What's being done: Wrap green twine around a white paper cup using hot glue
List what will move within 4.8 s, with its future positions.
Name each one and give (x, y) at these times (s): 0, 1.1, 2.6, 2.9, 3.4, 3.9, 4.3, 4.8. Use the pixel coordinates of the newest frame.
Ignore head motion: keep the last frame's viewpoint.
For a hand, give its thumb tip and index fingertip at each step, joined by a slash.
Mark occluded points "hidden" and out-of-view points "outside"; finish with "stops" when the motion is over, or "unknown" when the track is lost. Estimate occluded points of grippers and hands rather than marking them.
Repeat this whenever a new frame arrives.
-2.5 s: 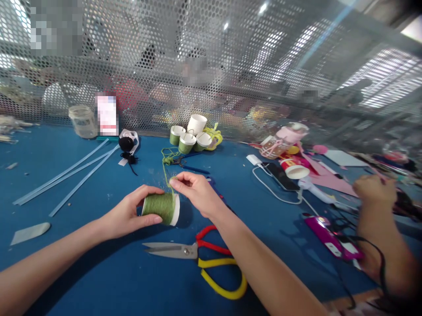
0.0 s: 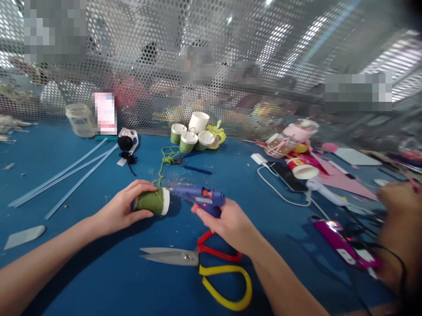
blue hot glue gun: (200, 196) (198, 208) (200, 200) (198, 197) (201, 204) (201, 213) (202, 208) (197, 195)
right hand: (196, 208)/(195, 210) (197, 216)/(201, 221) (197, 209)/(199, 215) (194, 205)/(196, 211) (197, 211)/(199, 216) (198, 221)/(202, 224) (197, 215)/(200, 220) (193, 204)/(196, 211)

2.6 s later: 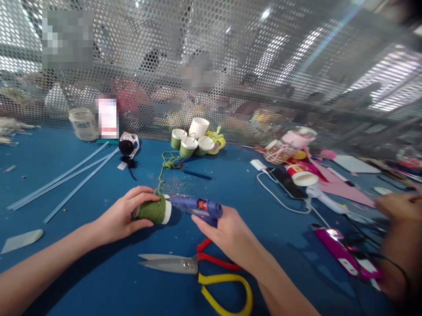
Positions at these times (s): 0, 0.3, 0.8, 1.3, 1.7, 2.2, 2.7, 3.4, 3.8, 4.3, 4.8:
white paper cup wrapped in green twine: (154, 209) (155, 210) (154, 209) (153, 208) (154, 208) (155, 211) (155, 211) (155, 209) (160, 216) (162, 223) (160, 218)
blue hot glue gun: (200, 206) (198, 204) (201, 210) (202, 220) (202, 214) (197, 202) (199, 201) (208, 188) (224, 197) stops
green twine: (163, 169) (163, 169) (163, 169) (163, 169) (163, 169) (163, 169) (163, 169) (163, 169) (163, 169) (163, 177) (179, 185)
left hand: (152, 218)/(159, 200) (151, 219)/(160, 202) (151, 218)/(159, 200) (152, 217)/(158, 198) (151, 217)/(158, 199) (151, 219)/(159, 202) (151, 219)/(159, 203) (151, 218)/(160, 200) (153, 226)/(165, 210) (151, 227)/(169, 219) (159, 231)/(161, 201)
right hand: (197, 215)/(199, 222) (194, 211)/(196, 217) (196, 217)/(199, 222) (198, 228)/(202, 230) (197, 221)/(200, 226) (193, 210)/(196, 217) (192, 210)/(200, 223) (207, 189)/(216, 201) (176, 185)/(173, 198) (163, 206)/(166, 209) (179, 184)/(179, 178)

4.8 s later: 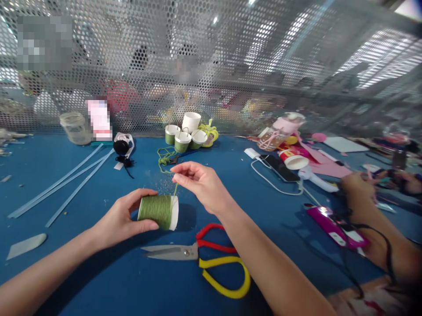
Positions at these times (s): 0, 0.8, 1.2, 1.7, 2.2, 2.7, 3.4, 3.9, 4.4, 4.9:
white paper cup wrapped in green twine: (158, 212) (161, 217) (162, 218) (161, 213) (161, 212) (161, 213) (154, 197) (152, 203) (158, 214) (159, 213)
green twine: (173, 178) (175, 186) (170, 181) (166, 177) (166, 176) (164, 178) (159, 167) (159, 167) (159, 171) (157, 171)
left hand: (158, 223)/(158, 195) (160, 229)/(161, 201) (159, 233)/(161, 203) (159, 231)/(160, 200) (159, 230)/(158, 200) (159, 232)/(159, 200) (154, 212)/(150, 187) (156, 208)/(155, 189) (159, 221)/(158, 195) (159, 222)/(163, 196)
right hand: (173, 177)/(173, 171) (172, 177)/(172, 175) (168, 181)/(167, 179) (166, 182)/(167, 181) (167, 184)/(166, 183) (166, 188)/(167, 185) (172, 179)/(175, 193) (168, 207)/(174, 212) (171, 196)/(162, 201) (161, 181)/(148, 197)

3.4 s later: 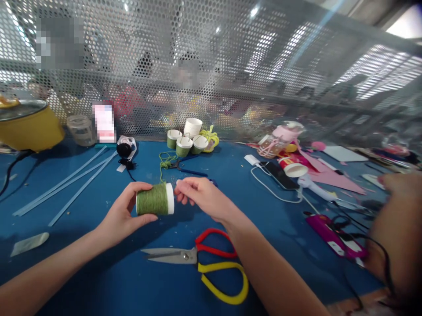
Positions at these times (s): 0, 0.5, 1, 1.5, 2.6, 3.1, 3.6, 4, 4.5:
white paper cup wrapped in green twine: (156, 199) (154, 205) (159, 216) (159, 216) (156, 210) (150, 206) (151, 207) stops
blue hot glue gun: (212, 183) (212, 183) (212, 183) (212, 183) (204, 178) (198, 203) (196, 207) stops
left hand: (155, 214)/(151, 190) (157, 211)/(156, 192) (160, 224)/(160, 198) (159, 224)/(164, 199) (155, 216)/(155, 200) (152, 209)/(152, 198) (153, 210)/(152, 198) (154, 212)/(154, 199) (153, 216)/(155, 201)
right hand: (174, 183)/(176, 196) (169, 210)/(174, 215) (172, 199)/(163, 204) (163, 184)/(150, 200) (206, 194)/(206, 191) (193, 212)/(199, 218) (193, 215)/(199, 219) stops

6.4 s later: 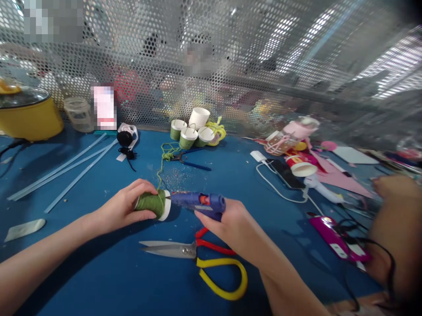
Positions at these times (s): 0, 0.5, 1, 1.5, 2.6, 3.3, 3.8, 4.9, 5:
white paper cup wrapped in green twine: (154, 205) (153, 203) (154, 203) (154, 204) (158, 209) (157, 211) (159, 212) stops
blue hot glue gun: (201, 203) (200, 211) (201, 200) (196, 192) (209, 182) stops
green twine: (163, 162) (163, 162) (163, 162) (163, 162) (163, 166) (175, 175) (172, 174) (168, 171) (167, 169)
left hand: (154, 212)/(157, 196) (154, 211)/(156, 195) (155, 212)/(156, 195) (154, 212)/(156, 196) (157, 221)/(161, 203) (158, 221)/(161, 197) (158, 227)/(164, 201) stops
right hand: (200, 209)/(203, 216) (200, 218)/(204, 224) (199, 208)/(202, 215) (193, 202)/(200, 211) (157, 179)/(159, 195) (173, 169)/(177, 176) (169, 176)/(174, 184) (162, 186)/(174, 191) (163, 185)/(174, 191)

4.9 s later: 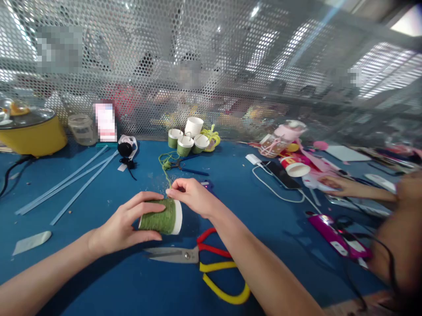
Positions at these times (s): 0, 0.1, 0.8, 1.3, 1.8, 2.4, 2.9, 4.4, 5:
white paper cup wrapped in green twine: (162, 217) (162, 216) (156, 206) (160, 213) (161, 213) (165, 224) (165, 227) (156, 207) (157, 208)
blue hot glue gun: (206, 185) (206, 185) (206, 185) (206, 185) (206, 185) (206, 185) (206, 185) (208, 210) (206, 213)
green twine: (167, 178) (166, 176) (165, 174) (165, 174) (165, 174) (166, 187) (163, 181) (160, 178) (160, 178)
left hand: (159, 234)/(165, 209) (160, 235)/(165, 209) (159, 220)/(157, 191) (161, 226)/(164, 201) (161, 223)/(164, 200) (163, 235)/(167, 212) (163, 238)/(170, 211) (156, 216)/(158, 193) (156, 216)/(159, 195)
right hand: (162, 192)/(173, 197) (163, 192)/(173, 197) (180, 179)/(183, 191) (174, 204)/(177, 210) (181, 196)/(180, 199) (163, 196)/(167, 199) (167, 183)/(171, 192) (199, 223)/(211, 234) (200, 221)/(206, 228)

